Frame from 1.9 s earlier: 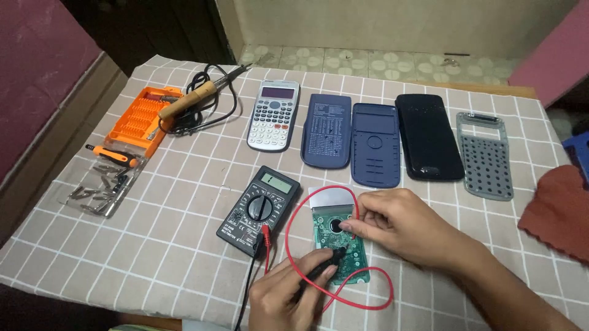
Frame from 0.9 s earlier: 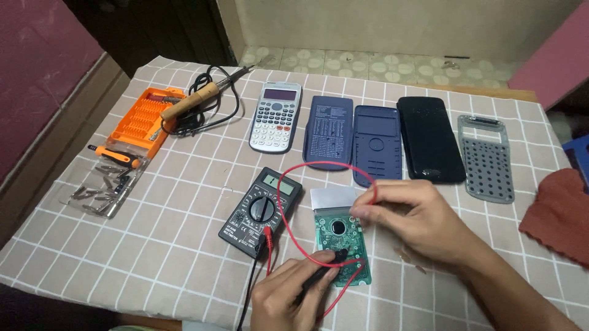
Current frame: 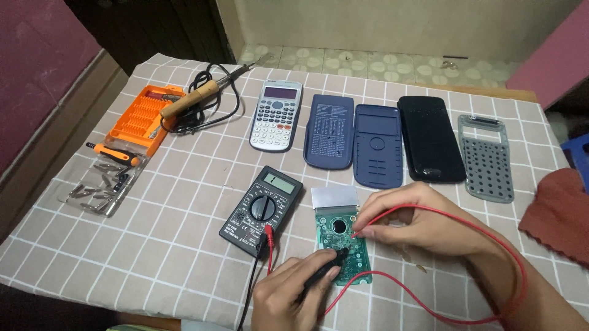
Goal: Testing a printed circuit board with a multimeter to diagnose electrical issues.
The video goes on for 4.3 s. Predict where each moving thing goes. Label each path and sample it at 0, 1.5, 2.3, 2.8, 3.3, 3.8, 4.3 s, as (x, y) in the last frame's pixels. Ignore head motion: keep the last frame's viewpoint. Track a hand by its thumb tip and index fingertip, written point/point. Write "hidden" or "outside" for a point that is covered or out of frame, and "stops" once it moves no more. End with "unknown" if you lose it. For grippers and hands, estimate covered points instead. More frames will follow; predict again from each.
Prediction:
red multimeter test lead: (370, 222) (373, 221) (373, 220) (373, 220) (373, 221) (375, 218) (363, 232)
right hand: (364, 234)/(355, 234) (361, 236)/(362, 239) (361, 235)/(361, 238) (360, 236)/(361, 238) (360, 237)/(361, 238) (361, 231)/(363, 235) (347, 247)/(352, 251)

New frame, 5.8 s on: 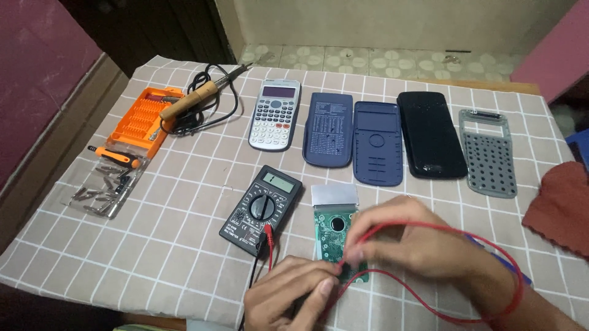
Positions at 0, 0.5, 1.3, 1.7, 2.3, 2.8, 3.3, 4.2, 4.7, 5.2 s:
red multimeter test lead: (365, 237) (366, 210) (365, 207) (367, 209) (367, 216) stops
black multimeter probe: (304, 296) (311, 269) (304, 263) (309, 265) (314, 270) (319, 270) (323, 272) stops
left hand: (331, 278)/(337, 285) (319, 272)/(324, 256) (312, 266)/(317, 251) (315, 268)/(321, 256) (325, 270)/(332, 258) (327, 271)/(335, 258) (331, 272)/(339, 259) stops
right hand: (348, 257)/(353, 260) (355, 222)/(354, 218) (351, 218)/(347, 223) (355, 226)/(353, 227) (359, 225)/(355, 234) stops

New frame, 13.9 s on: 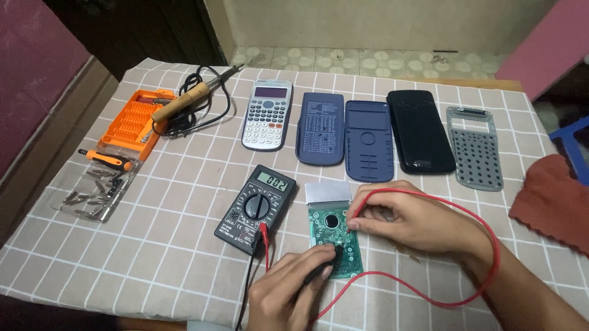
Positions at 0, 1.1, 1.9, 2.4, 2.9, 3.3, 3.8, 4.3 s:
black multimeter probe: (320, 267) (320, 267) (320, 267) (319, 268) (313, 264) (308, 260) stops
left hand: (327, 268)/(333, 255) (326, 268)/(332, 255) (328, 268)/(333, 255) (327, 268)/(332, 255) (320, 266)/(321, 251) (315, 260)/(316, 246) stops
right hand: (348, 225)/(350, 230) (348, 226)/(351, 231) (346, 233)/(349, 235) (346, 232)/(349, 235) (346, 232)/(349, 235) (339, 232)/(343, 236) stops

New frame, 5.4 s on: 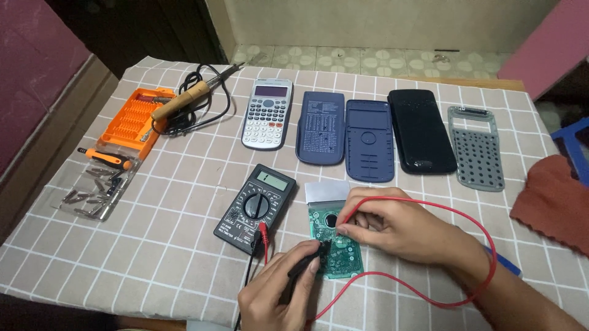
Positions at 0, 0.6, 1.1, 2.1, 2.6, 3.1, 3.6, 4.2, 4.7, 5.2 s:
red multimeter test lead: (352, 211) (351, 209) (349, 213) (346, 213) (346, 214) (347, 214) (346, 213) (336, 203) (332, 206) (332, 206)
black multimeter probe: (307, 260) (293, 259) (282, 258) (288, 260) stops
left hand: (315, 262)/(316, 247) (302, 254)/(300, 243) (287, 256)/(294, 247) (296, 259)/(298, 247) stops
right hand: (338, 231)/(342, 232) (340, 223)/(334, 228) (335, 231)/(331, 226) (330, 231)/(332, 231) (329, 231)/(333, 231) (329, 232)/(333, 230) (329, 232)/(334, 231) (322, 216)/(321, 211) (318, 218)/(319, 211) (318, 219)/(319, 213)

